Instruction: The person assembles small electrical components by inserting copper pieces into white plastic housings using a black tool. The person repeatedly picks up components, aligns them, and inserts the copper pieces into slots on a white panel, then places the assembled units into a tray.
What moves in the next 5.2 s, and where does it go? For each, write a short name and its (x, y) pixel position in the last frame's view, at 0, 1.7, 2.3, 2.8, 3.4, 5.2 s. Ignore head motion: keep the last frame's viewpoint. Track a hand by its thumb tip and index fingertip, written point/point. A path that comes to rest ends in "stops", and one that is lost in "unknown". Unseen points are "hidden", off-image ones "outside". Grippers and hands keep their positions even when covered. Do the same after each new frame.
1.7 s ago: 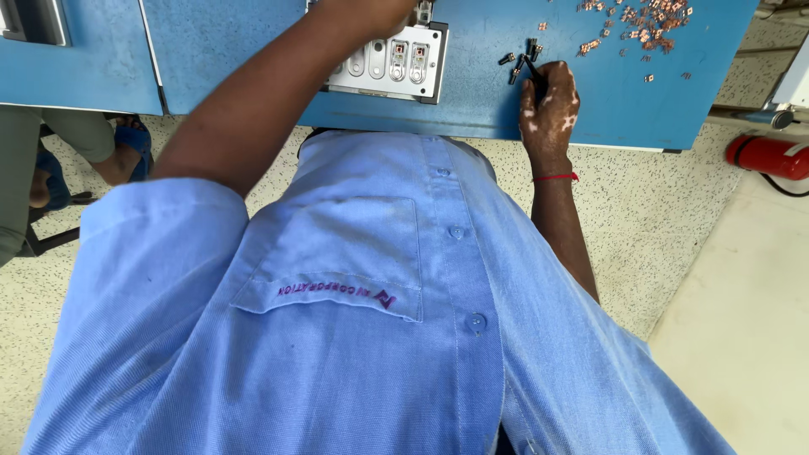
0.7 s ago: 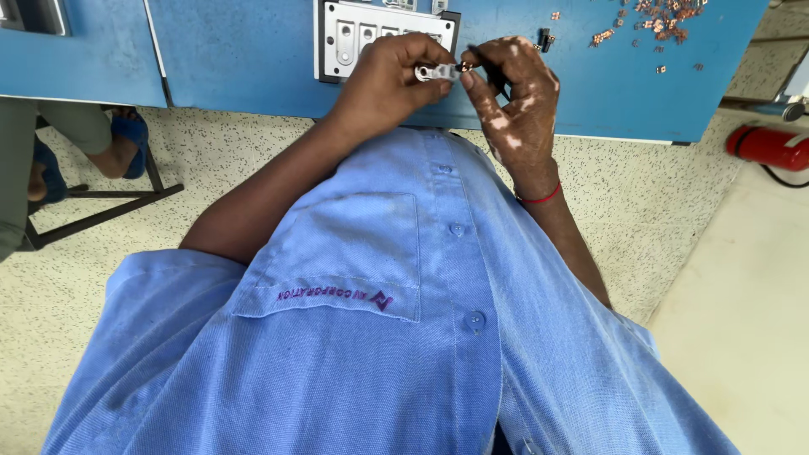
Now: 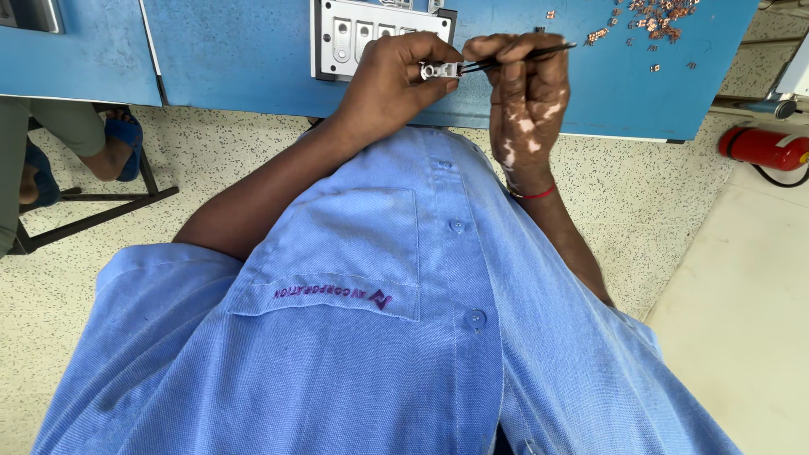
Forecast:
black tweezers: (516, 57) (542, 60) (503, 72) (540, 66) (580, 72) (550, 68)
white plastic housing: hidden hidden (454, 71) (451, 73) (392, 37) (405, 61)
left hand: (453, 85)/(460, 61) (420, 32)/(417, 11) (463, 88)/(463, 65) (460, 88)/(463, 66) (397, 56)/(394, 24) unknown
right hand: (507, 62)/(504, 56) (519, 61)/(524, 59) (488, 79)/(490, 60) (538, 72)/(540, 61) (579, 72)/(576, 65) (534, 63)/(543, 64)

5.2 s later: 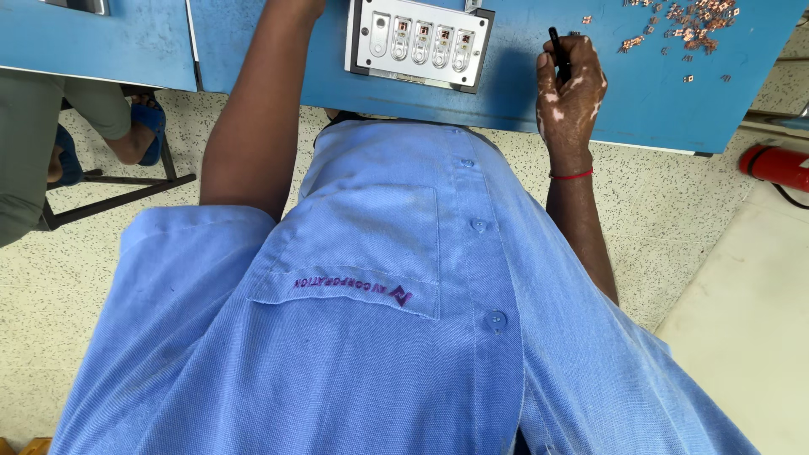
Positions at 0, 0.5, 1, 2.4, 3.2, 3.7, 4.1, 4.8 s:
black tweezers: (559, 54) (557, 41) (555, 41) (544, 29) (549, 73) (556, 66) (532, 80) (530, 88)
white five-slot tray: (421, 43) (421, 43) (421, 43) (421, 43) (421, 43) (448, 50) (400, 70) (88, 20)
white plastic housing: (421, 42) (421, 42) (421, 42) (421, 42) (421, 42) (421, 42) (401, 70) hidden
white plastic housing: hidden hidden hidden (458, 44) (398, 20) outside stops
right hand: (542, 49)/(551, 50) (537, 34)/(549, 33) (534, 36)/(545, 33) (542, 35)/(540, 25) (539, 63)/(528, 61) (541, 67)/(532, 69) (520, 79)/(513, 79) (515, 86)/(509, 86)

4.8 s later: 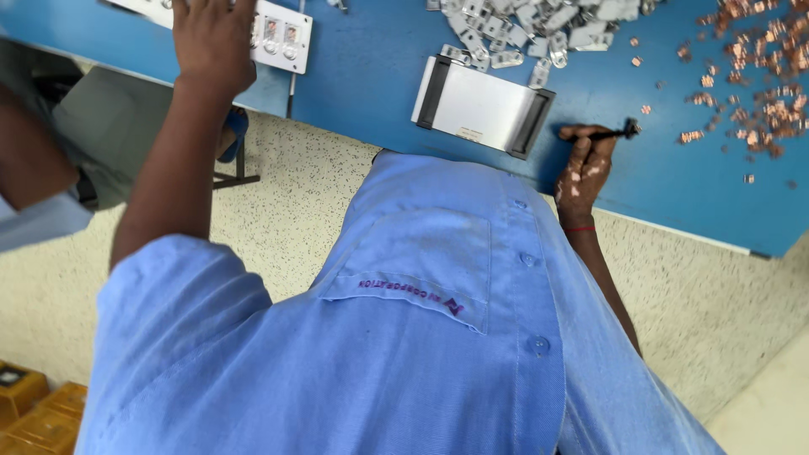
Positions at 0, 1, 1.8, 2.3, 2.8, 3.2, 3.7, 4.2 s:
black tweezers: (597, 135) (630, 102) (694, 94) (660, 118) (697, 90) (674, 111) (606, 103) (684, 81)
white five-slot tray: (234, 24) (304, 3) stops
white plastic housing: hidden (548, 64) (581, 97) (552, 101) hidden hidden hidden hidden
white plastic housing: hidden hidden hidden hidden hidden (499, 23) (569, 85) (573, 88)
left hand: (242, 53)/outside (540, 78)/(544, 57) (572, 106)/(585, 85) (546, 105)/(554, 92) outside (493, 32)/(492, 18) (564, 102)/(574, 88) (571, 101)/(584, 80)
right hand: (582, 131)/(576, 130) (621, 118)/(633, 114) (665, 102)/(675, 88) (627, 115)/(629, 108) (673, 96)/(686, 94) (649, 112)/(658, 118) (586, 84)/(586, 75) (679, 84)/(677, 75)

